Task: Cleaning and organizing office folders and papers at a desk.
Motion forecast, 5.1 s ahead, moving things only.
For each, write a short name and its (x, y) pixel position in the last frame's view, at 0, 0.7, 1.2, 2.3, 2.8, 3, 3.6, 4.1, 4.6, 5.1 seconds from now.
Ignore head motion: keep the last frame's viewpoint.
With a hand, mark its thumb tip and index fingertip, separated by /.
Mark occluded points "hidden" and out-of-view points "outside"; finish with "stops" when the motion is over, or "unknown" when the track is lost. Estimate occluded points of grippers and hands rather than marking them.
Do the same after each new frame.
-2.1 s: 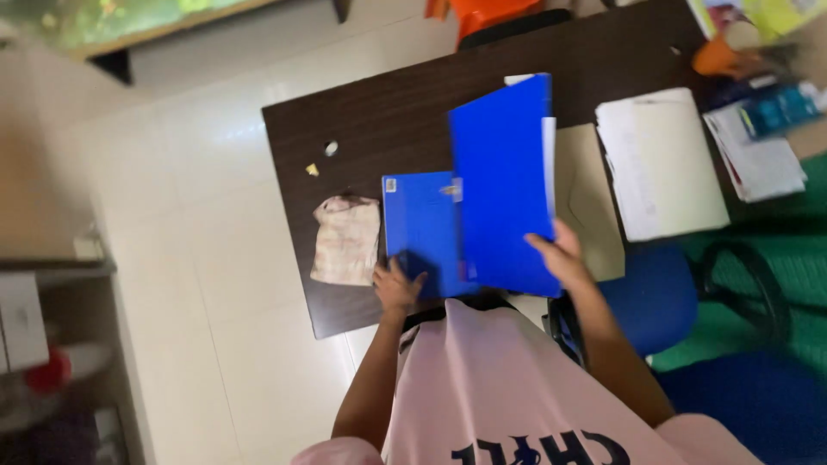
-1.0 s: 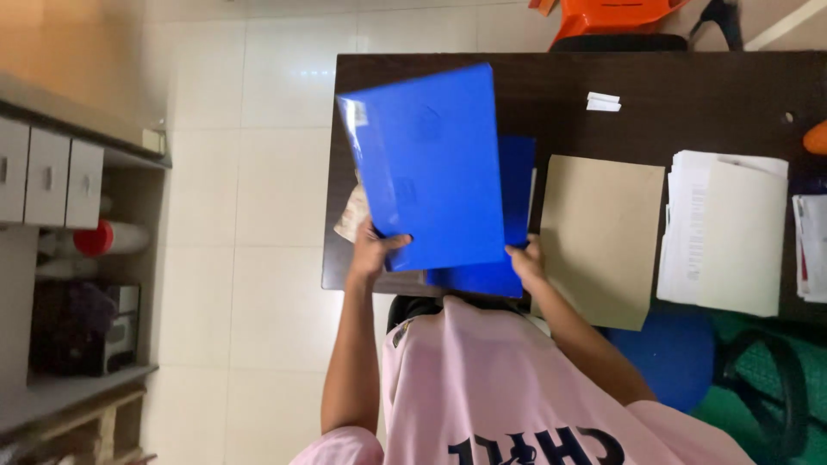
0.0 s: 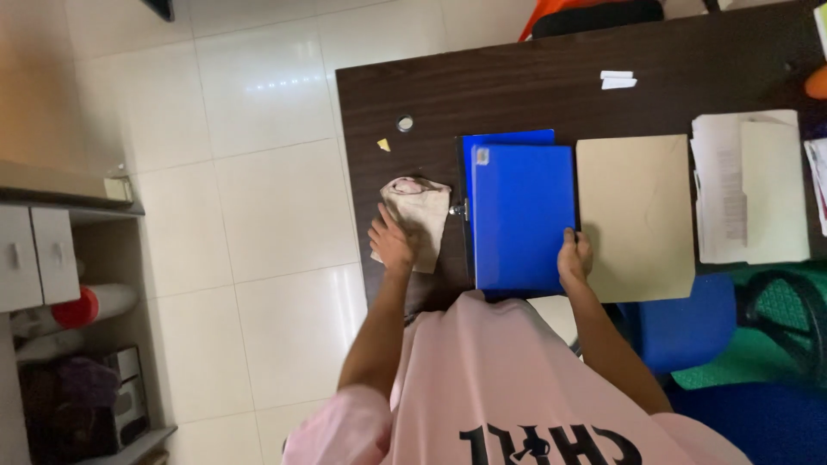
blue folder with barcode sticker: (523, 217) (523, 215) (523, 215) (523, 215) (521, 226) (521, 227) (523, 233) (516, 216) (505, 194) (491, 208)
beige cleaning cloth: (416, 220) (478, 255) (549, 279) (548, 253) (547, 258) (553, 255) (553, 260) (540, 256) (550, 242) (588, 225)
left hand: (416, 232)/(379, 205) (464, 242)/(468, 222) (384, 160)/(387, 152) (446, 284)/(427, 277) (463, 301)/(449, 299) (466, 309)/(452, 297) (468, 292)/(448, 278) (461, 272)/(453, 259) (463, 231)/(461, 219) (451, 240)/(448, 228)
right hand: (569, 229)/(570, 234) (489, 238)/(490, 217) (551, 265)/(554, 256) (535, 231)/(531, 224) (529, 240)/(539, 222) (530, 240)/(541, 222) (537, 249)/(565, 228) (540, 236)/(561, 216) (553, 222)/(562, 194) (571, 201)/(576, 192)

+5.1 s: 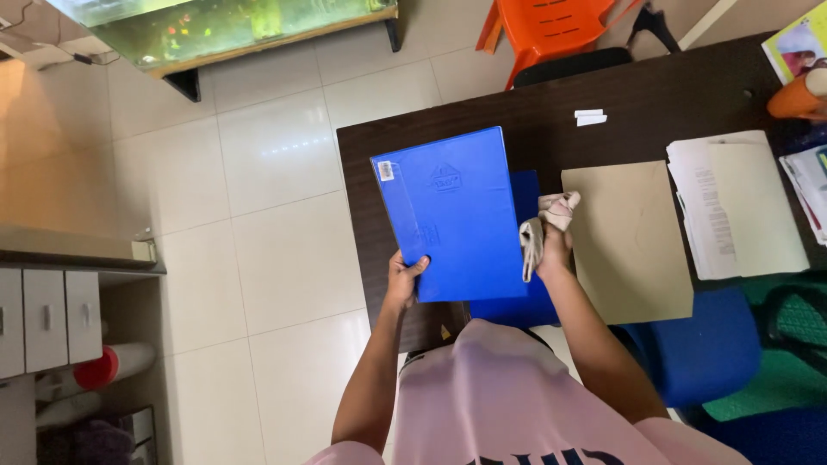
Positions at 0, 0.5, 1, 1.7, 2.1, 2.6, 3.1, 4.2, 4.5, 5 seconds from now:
blue folder with barcode sticker: (452, 217) (442, 209) (432, 194) (519, 203) (439, 137) (451, 151) (481, 203) (507, 250) (457, 238) (404, 224)
beige cleaning cloth: (544, 229) (427, 327) (552, 188) (537, 134) (477, 236) (505, 191) (499, 211) (554, 124) (513, 197) (453, 306)
left hand: (429, 256)/(426, 246) (422, 254)/(418, 244) (422, 243)/(419, 231) (481, 253)/(481, 241) (428, 218)/(424, 211) (439, 221)/(433, 209) (474, 245)/(494, 218) (456, 258)/(440, 214) (423, 256)/(413, 235) (373, 249)/(370, 242)
right hand: (539, 216)/(543, 207) (439, 323)/(424, 307) (539, 186)/(544, 168) (526, 136)/(503, 123) (464, 251)/(446, 246) (469, 214)/(455, 208) (496, 205)/(503, 187) (520, 195)/(511, 184) (492, 204)/(470, 214) (471, 253)/(483, 236)

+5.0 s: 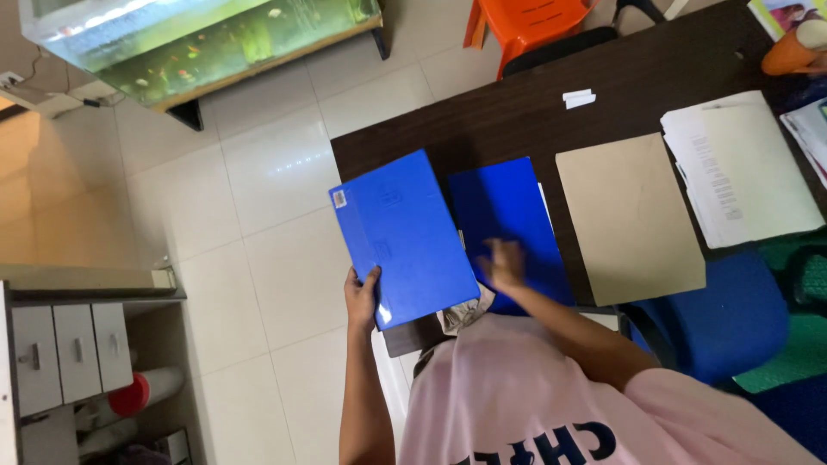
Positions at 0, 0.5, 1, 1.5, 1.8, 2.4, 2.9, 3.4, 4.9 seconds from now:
blue folder with barcode sticker: (403, 239) (426, 261) (419, 264) (427, 262) (444, 251) (491, 254) (483, 259) (464, 261) (405, 280)
dark blue folder with metal clip: (510, 234) (504, 232) (499, 238) (493, 241) (509, 242) (478, 182) (465, 188) (443, 189) (396, 207)
beige cleaning cloth: (465, 310) (465, 310) (465, 310) (465, 310) (465, 310) (418, 286) (400, 296) (399, 301) (406, 284)
large brown envelope: (629, 218) (629, 218) (629, 218) (629, 218) (629, 218) (629, 218) (629, 218) (629, 218) (693, 198)
cream manila folder: (743, 171) (743, 171) (743, 171) (743, 171) (743, 171) (743, 171) (743, 171) (743, 171) (785, 166)
stack of white papers: (695, 177) (695, 177) (695, 177) (695, 177) (695, 177) (695, 177) (695, 177) (695, 177) (734, 167)
left hand: (376, 267)/(373, 260) (400, 278)/(396, 273) (399, 281)/(394, 279) (404, 281)/(400, 278) (420, 275)/(413, 268) (447, 291)/(432, 272) (428, 301)/(428, 285) (420, 307)/(418, 293) (614, 268)/(584, 248)
right hand: (477, 258)/(487, 239) (518, 267)/(543, 256) (526, 262)/(536, 252) (510, 256)/(532, 240) (522, 251)/(529, 246) (509, 273)/(533, 237) (499, 275)/(528, 233) (480, 263)/(507, 226) (784, 199)/(822, 196)

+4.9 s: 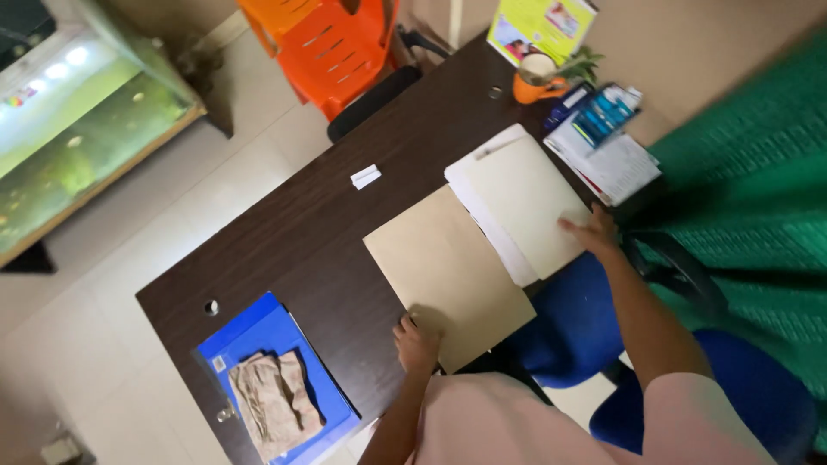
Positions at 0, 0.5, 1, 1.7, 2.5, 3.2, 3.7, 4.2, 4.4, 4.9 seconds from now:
large brown envelope: (448, 276) (375, 295) (306, 325) (281, 342) (270, 351) (228, 368) stops
cream manila folder: (530, 207) (458, 213) (395, 243) (398, 246) (460, 164) (475, 183) (475, 183) (475, 183) (475, 183) (490, 177)
stack of white papers: (488, 220) (420, 157) (334, 212) (355, 276) (355, 276) (375, 265) (329, 292) (332, 281) (347, 272) (362, 266)
left hand: (440, 330)/(409, 318) (373, 356)/(354, 328) (337, 371)/(316, 343) (335, 371)/(313, 343) (335, 376)/(309, 347) (340, 373)/(311, 346) (415, 306)/(389, 288) (420, 307)/(385, 286) (420, 308)/(382, 286) (416, 300)/(395, 290)
right hand: (561, 215)/(595, 198) (488, 241)/(515, 197) (422, 309)/(410, 265) (432, 280)/(433, 241) (494, 173)/(506, 149) (457, 251)/(479, 206) (442, 277)/(433, 244) (419, 301)/(406, 273) (460, 255)/(452, 225) (536, 186)/(569, 179)

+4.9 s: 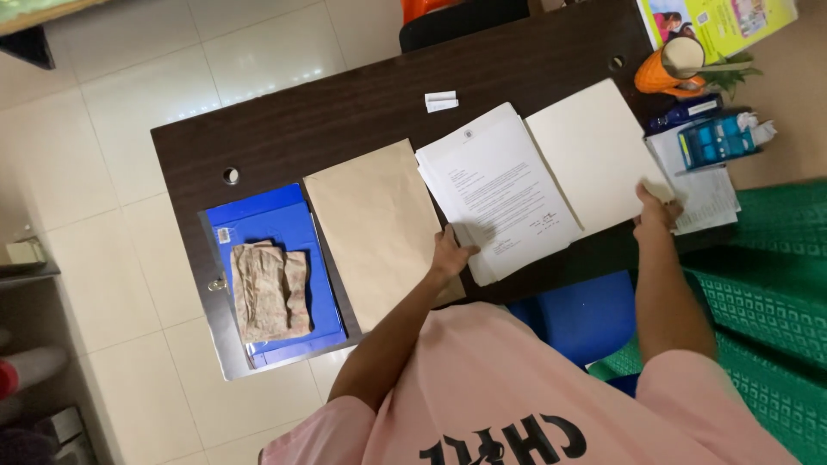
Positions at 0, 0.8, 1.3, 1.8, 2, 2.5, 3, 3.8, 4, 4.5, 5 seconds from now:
cream manila folder: (597, 156) (497, 197) (495, 211) (472, 220) (415, 216) (380, 235) (453, 213) (495, 205) stops
stack of white papers: (496, 194) (472, 127) (479, 132) (458, 118) (374, 145) (300, 171) (413, 120) (496, 128) stops
left hand: (480, 247)/(457, 229) (485, 238)/(448, 215) (480, 234)/(437, 217) (436, 204)/(470, 207) (435, 208)/(467, 205) (422, 191)/(451, 187) (402, 194)/(433, 189) (480, 229)/(443, 201) (483, 231)/(444, 202) (475, 229)/(448, 199) (475, 230)/(450, 201)
right hand: (638, 184)/(670, 190) (525, 224)/(567, 191) (524, 233)/(529, 221) (472, 268)/(469, 241) (425, 293)/(429, 269) (419, 264)/(440, 219) (511, 221)/(511, 197) (531, 223)/(563, 205) (531, 218)/(560, 199) (526, 216)/(560, 199) (520, 215)/(558, 196)

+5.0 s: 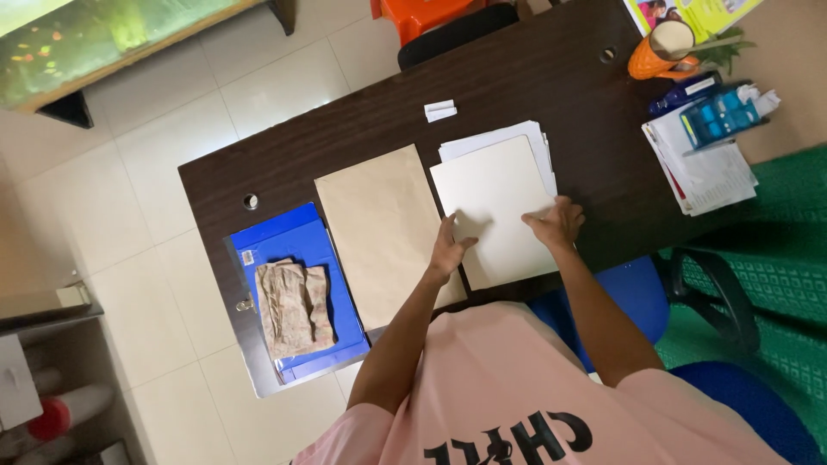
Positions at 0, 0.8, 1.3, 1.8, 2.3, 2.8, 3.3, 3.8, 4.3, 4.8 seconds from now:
cream manila folder: (496, 212) (427, 230) (395, 250) stops
stack of white papers: (494, 137) (514, 201) (504, 202) (497, 208) (506, 205) (499, 211) (501, 213) (496, 217) (488, 224) (489, 225)
left hand: (478, 238)/(451, 213) (407, 209)/(413, 196) (464, 235)/(446, 201) (483, 243)/(450, 223) (525, 273)/(512, 231) (492, 254)/(455, 232) (483, 247)/(453, 232) (482, 246)/(456, 239) (478, 246)/(452, 239) (469, 252)/(457, 233)
right hand: (522, 221)/(559, 198) (464, 288)/(460, 251) (530, 240)/(567, 205) (525, 245)/(558, 211) (526, 246)/(559, 212) (525, 247)/(558, 213) (520, 235)/(558, 214) (515, 235)/(549, 212) (510, 242)/(530, 214) (516, 232)/(539, 218)

